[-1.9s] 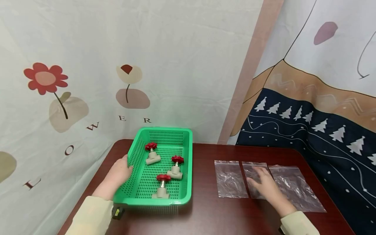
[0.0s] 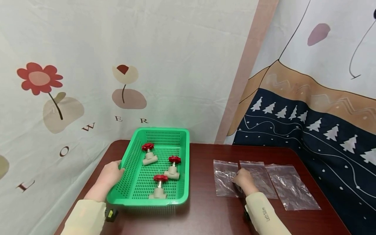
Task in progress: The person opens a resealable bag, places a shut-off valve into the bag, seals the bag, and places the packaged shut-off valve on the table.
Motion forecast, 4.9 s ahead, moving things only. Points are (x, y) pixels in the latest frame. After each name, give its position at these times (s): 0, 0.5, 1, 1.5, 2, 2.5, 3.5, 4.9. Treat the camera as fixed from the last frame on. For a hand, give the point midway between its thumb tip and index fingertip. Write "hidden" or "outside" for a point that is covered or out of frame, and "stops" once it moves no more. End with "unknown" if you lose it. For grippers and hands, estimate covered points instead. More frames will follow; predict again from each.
clear resealable plastic bag: (227, 178) (227, 178) (226, 180) (226, 176) (224, 172) (223, 170) (219, 172) (216, 182)
left hand: (116, 165) (116, 165) (116, 165) (116, 165) (116, 165) (116, 165) (128, 160) (191, 169)
right hand: (232, 181) (233, 175) (230, 175) (230, 171) (229, 168) (228, 165) (226, 167) (220, 173)

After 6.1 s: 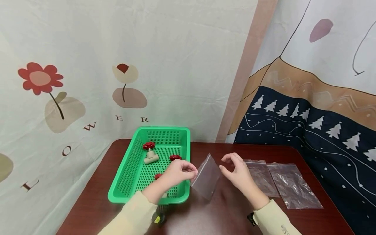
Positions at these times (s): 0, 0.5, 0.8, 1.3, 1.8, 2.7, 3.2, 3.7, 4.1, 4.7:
right hand: (215, 165) (204, 167) (201, 169) (201, 168) (205, 167) (204, 171) (202, 173) (204, 176) (205, 176) (205, 173)

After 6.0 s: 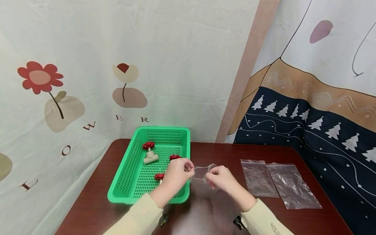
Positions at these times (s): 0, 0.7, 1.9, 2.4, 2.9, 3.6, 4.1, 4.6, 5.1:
right hand: (204, 180) (204, 169) (200, 177) (199, 180) (203, 181) (204, 181) (207, 170) (214, 167) (214, 171)

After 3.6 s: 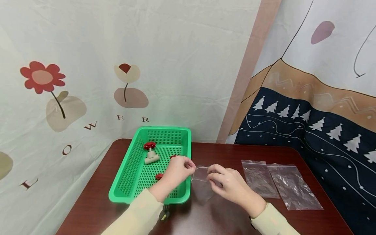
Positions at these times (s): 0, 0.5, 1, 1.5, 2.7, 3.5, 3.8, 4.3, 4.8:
clear resealable plastic bag: (203, 184) (205, 181) (207, 179) (208, 181) (218, 173) (220, 173) stops
left hand: (190, 169) (192, 169) (193, 170) (194, 171) (155, 175) (155, 182) (155, 185) stops
right hand: (204, 181) (208, 170) (215, 167) (215, 171) (229, 167) (231, 167) stops

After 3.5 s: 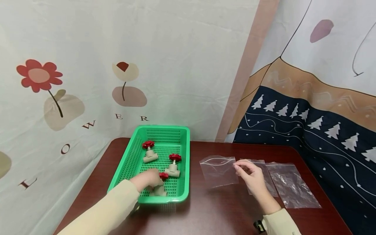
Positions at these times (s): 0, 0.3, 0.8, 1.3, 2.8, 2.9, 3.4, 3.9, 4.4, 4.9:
clear resealable plastic bag: (219, 172) (220, 172) (220, 172) (221, 173) (215, 175) (213, 175) stops
shut-off valve with red handwheel: (160, 185) (161, 185) (161, 184) (158, 184) (160, 148) (162, 148) (176, 146) (183, 147) (186, 146) (189, 148)
left hand: (154, 181) (153, 184) (154, 185) (152, 183) (153, 146) (155, 145) (166, 144) (175, 144) (178, 144) (181, 146)
right hand: (230, 166) (230, 166) (230, 166) (231, 167) (225, 169) (224, 170) (222, 169) (221, 168) (218, 169) (217, 169)

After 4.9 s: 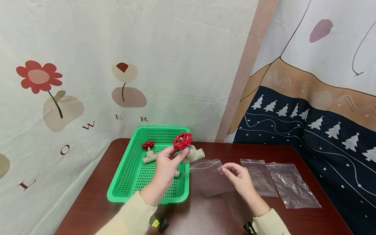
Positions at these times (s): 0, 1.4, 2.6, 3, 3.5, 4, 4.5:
shut-off valve with red handwheel: (189, 148) (197, 157) (196, 158) (196, 158) (196, 157) (198, 157) (199, 159)
left hand: (181, 146) (190, 158) (190, 158) (190, 157) (190, 156) (191, 157) (193, 158)
right hand: (217, 170) (217, 169) (214, 169) (213, 169) (212, 169) stops

